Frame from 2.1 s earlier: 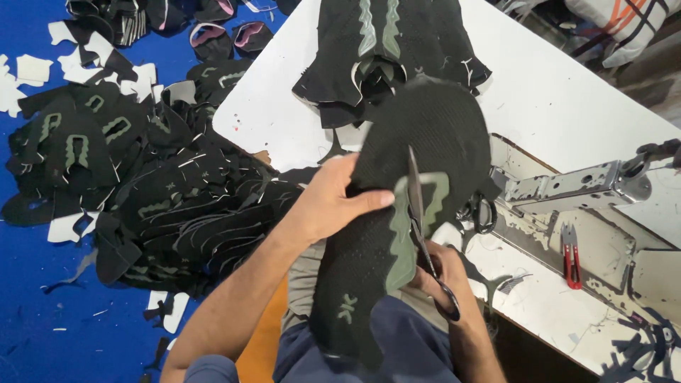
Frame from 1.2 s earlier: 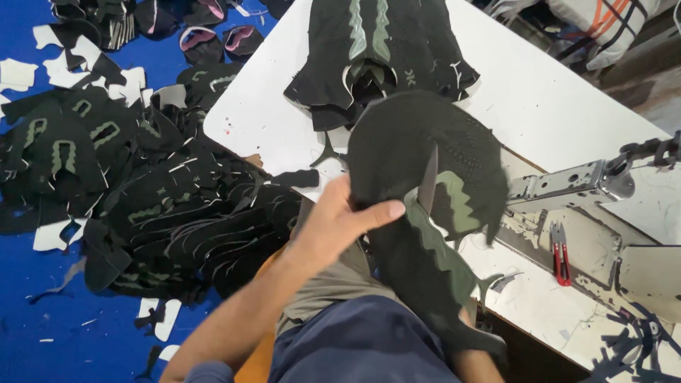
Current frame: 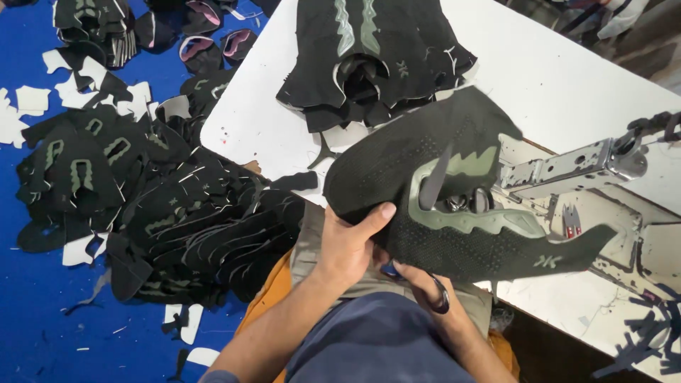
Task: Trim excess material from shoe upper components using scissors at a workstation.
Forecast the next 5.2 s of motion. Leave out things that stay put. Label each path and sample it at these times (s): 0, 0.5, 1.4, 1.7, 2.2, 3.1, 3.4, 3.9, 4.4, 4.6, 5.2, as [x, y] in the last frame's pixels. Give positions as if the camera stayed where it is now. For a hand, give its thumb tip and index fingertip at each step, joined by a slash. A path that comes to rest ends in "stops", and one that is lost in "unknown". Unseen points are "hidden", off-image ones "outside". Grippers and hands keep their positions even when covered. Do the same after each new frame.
black shoe upper with green trim: [447, 197] [439, 201] [445, 175] [412, 161] [409, 172] [411, 186] [411, 191] [415, 195] [408, 187] [416, 203] [420, 219]
large black-handled scissors: [429, 197] [408, 208] [425, 199] [431, 191] [434, 196] [428, 203] [436, 202] [436, 201] [429, 198] [442, 210] [435, 215]
left hand: [390, 212]/[382, 182] [371, 201]/[362, 168] [394, 203]/[390, 171] [400, 210]/[395, 189] [396, 202]/[393, 188] [398, 200]/[396, 176] [403, 207]/[404, 190] [400, 203]/[402, 190] [391, 186]/[390, 164] [407, 206]/[409, 191] [400, 208]/[404, 200]
right hand: [400, 264]/[387, 259] [396, 274]/[401, 265] [408, 254]/[413, 244] [414, 247]/[419, 234] [414, 248]/[422, 223] [412, 255]/[423, 224] [416, 252]/[427, 224] [423, 250]/[431, 230] [426, 246]/[432, 229] [426, 245]/[432, 229] [411, 239]/[416, 225]

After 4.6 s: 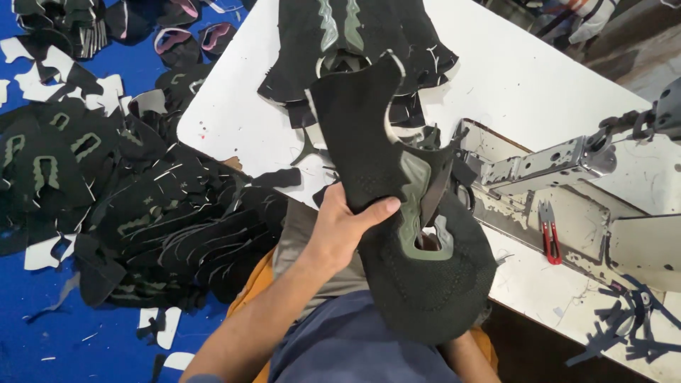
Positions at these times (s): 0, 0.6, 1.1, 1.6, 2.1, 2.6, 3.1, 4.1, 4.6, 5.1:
black shoe upper with green trim: [404, 202] [408, 218] [396, 221] [390, 237] [385, 236] [343, 203] outside hidden hidden hidden
large black-handled scissors: [430, 207] [423, 212] [415, 210] [406, 206] [386, 206] [363, 167] [453, 195] [403, 209] [391, 214] [396, 203]
black shoe upper with green trim: [346, 30] [346, 30] [346, 30] [346, 30] [346, 30] [346, 30] [346, 30] [323, 123] [335, 140] [336, 136]
left hand: [395, 206]/[396, 190] [388, 208]/[392, 199] [377, 206]/[379, 195] [365, 212]/[364, 201] [358, 216]/[356, 199] [309, 205]/[293, 174] [33, 145]/outside [319, 159]/[295, 121] [335, 176]/[326, 156] [343, 179]/[337, 161]
right hand: [414, 242]/[420, 226] [399, 237]/[404, 223] [396, 254]/[400, 239] [424, 260]/[422, 247] [417, 258]/[418, 231] [415, 236]/[418, 224] [465, 213]/[425, 226] [399, 255]/[394, 268] [394, 292]/[378, 283] [387, 280]/[379, 276]

